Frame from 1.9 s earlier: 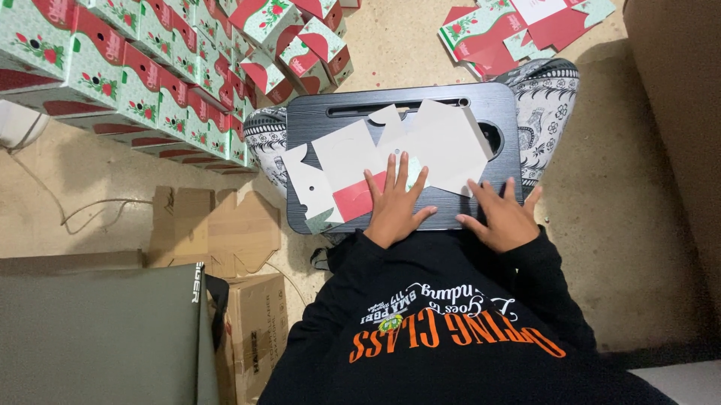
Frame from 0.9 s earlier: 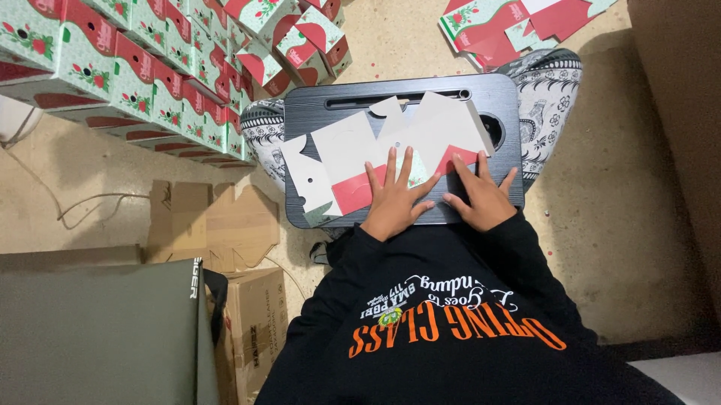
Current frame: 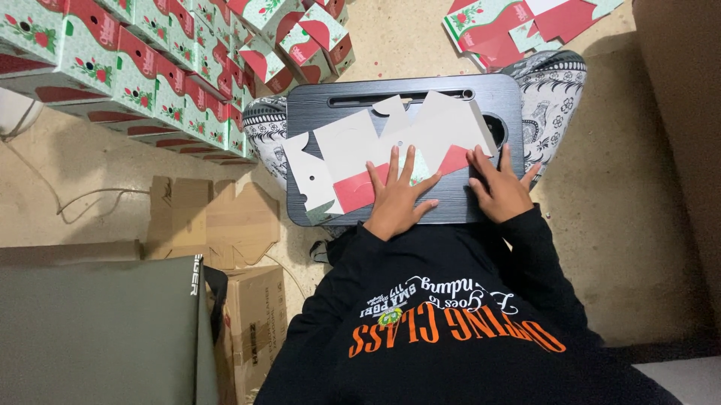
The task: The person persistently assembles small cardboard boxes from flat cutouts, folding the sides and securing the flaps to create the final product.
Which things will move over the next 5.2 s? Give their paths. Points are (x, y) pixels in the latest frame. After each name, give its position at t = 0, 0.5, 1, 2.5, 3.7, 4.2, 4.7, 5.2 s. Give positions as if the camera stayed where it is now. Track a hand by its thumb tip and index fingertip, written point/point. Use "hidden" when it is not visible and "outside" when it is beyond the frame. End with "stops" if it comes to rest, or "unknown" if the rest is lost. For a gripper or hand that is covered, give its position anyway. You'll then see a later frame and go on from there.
red and green cardboard gift box cutout: (386, 156) (370, 137) (366, 123) (363, 123) (403, 113) stops
left hand: (438, 203)/(439, 178) (430, 192)/(419, 178) (431, 196)/(426, 167) (432, 195)/(424, 166) (431, 195)/(428, 161) (426, 187)/(419, 150) (422, 186)/(421, 159) (421, 186)/(422, 160)
right hand: (471, 182)/(477, 148) (437, 225)/(432, 190) (432, 224)/(421, 197) (471, 160)/(462, 139) (452, 197)/(447, 172) (425, 210)/(423, 175) (429, 224)/(423, 186) (420, 183)/(419, 146)

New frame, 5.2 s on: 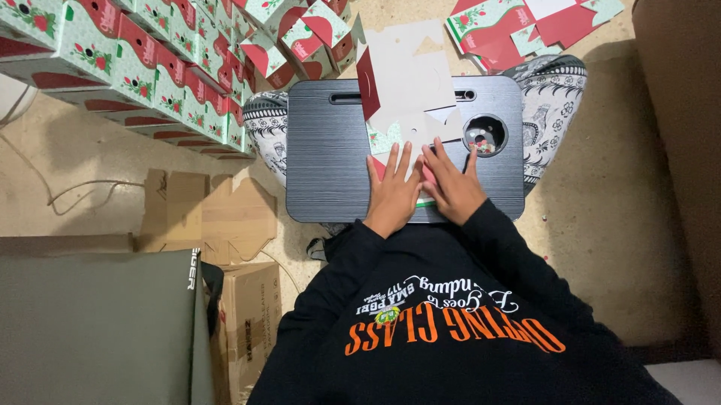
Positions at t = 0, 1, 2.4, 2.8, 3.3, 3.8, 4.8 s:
red and green cardboard gift box cutout: (408, 110) (444, 128) (450, 130) (437, 129) (413, 145) stops
left hand: (421, 186)/(422, 160) (428, 200)/(419, 157) (427, 198)/(427, 163) (447, 205)/(452, 173) (431, 204)/(427, 156) (433, 204)/(429, 160) (432, 209)/(425, 163)
right hand: (421, 183)/(421, 145) (463, 188)/(487, 151) (420, 209)/(445, 143) (410, 190)/(416, 140) (432, 222)/(428, 183) (429, 217)/(441, 162) (419, 194)/(429, 139)

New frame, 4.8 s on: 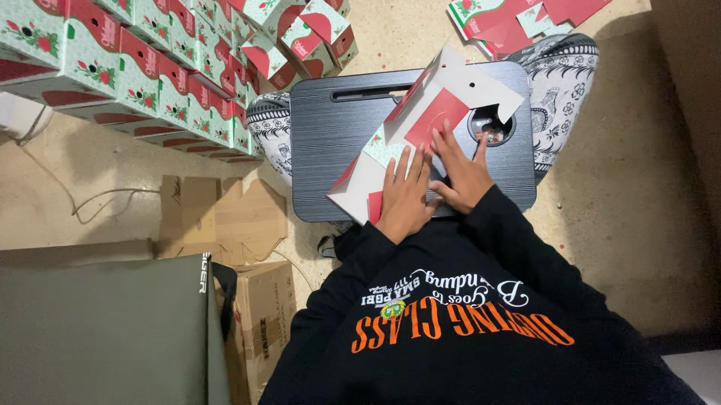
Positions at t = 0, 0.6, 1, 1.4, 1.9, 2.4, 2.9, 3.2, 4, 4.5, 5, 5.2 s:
red and green cardboard gift box cutout: (417, 137) (414, 139) (386, 155) (383, 160) (381, 158) (383, 158) (384, 157) (386, 158) (392, 154) stops
left hand: (439, 203)/(429, 156) (451, 202)/(429, 157) (445, 204)/(435, 163) (441, 190)/(429, 157) (442, 189)/(427, 153) (442, 189)/(428, 152) (443, 189)/(430, 152) (442, 190)/(431, 154) (415, 172)/(392, 139) (421, 175)/(407, 147) (427, 183)/(429, 182) (425, 181)/(426, 178)
right hand: (424, 188)/(432, 131) (427, 168)/(444, 113) (440, 215)/(432, 161) (472, 230)/(462, 181) (451, 179)/(468, 140) (456, 158)/(486, 126) (478, 150)/(488, 126) (486, 159)/(494, 121) (484, 152)/(490, 156) (467, 166)/(468, 165) (453, 175)/(449, 166) (459, 175)/(460, 156)

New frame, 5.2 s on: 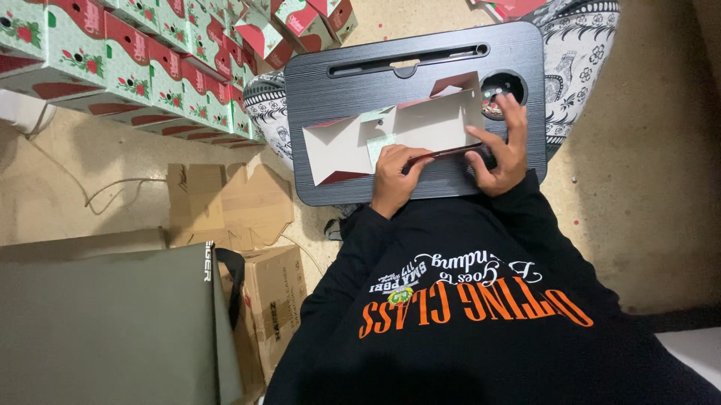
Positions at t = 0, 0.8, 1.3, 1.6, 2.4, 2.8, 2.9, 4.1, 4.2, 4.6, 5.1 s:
red and green cardboard gift box cutout: (397, 132) (417, 101) (396, 110) (396, 105) (374, 93) (353, 108) (362, 108) (408, 112) (412, 112) (420, 107) (426, 106)
left hand: (430, 157)/(430, 154) (400, 143)/(375, 116) (405, 145)/(400, 124) (403, 149)/(415, 125) (397, 149)/(396, 133) (387, 148)/(370, 124) (388, 154)/(375, 127) (393, 163)/(396, 133) (399, 172)/(402, 133) (407, 177)/(407, 130) (409, 174)/(406, 144)
right hand: (466, 150)/(466, 129) (483, 129)/(483, 133) (457, 149)/(460, 149) (452, 152)/(451, 151) (461, 153)/(481, 105) (419, 188)/(411, 175) (412, 193)/(404, 182) (438, 142)/(441, 136) (438, 142)/(443, 135) (425, 153)/(418, 145) (428, 156)/(427, 150)

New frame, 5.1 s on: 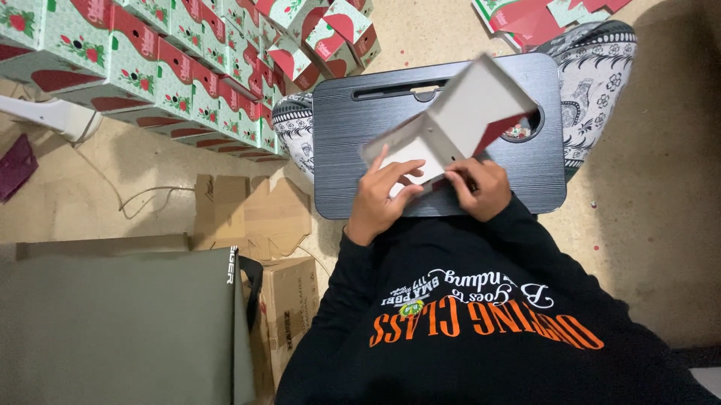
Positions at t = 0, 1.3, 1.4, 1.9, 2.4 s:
red and green cardboard gift box cutout: (445, 126) (471, 123) (465, 120) (432, 112) (436, 108)
left hand: (426, 188)/(425, 160) (452, 200)/(454, 175) (455, 219)/(453, 177) (422, 186)/(424, 168) (401, 86)/(376, 50)
right hand: (445, 174)/(445, 168) (465, 173)/(469, 171) (460, 171)/(463, 169) (491, 129)/(497, 115) (458, 50)/(460, 16)

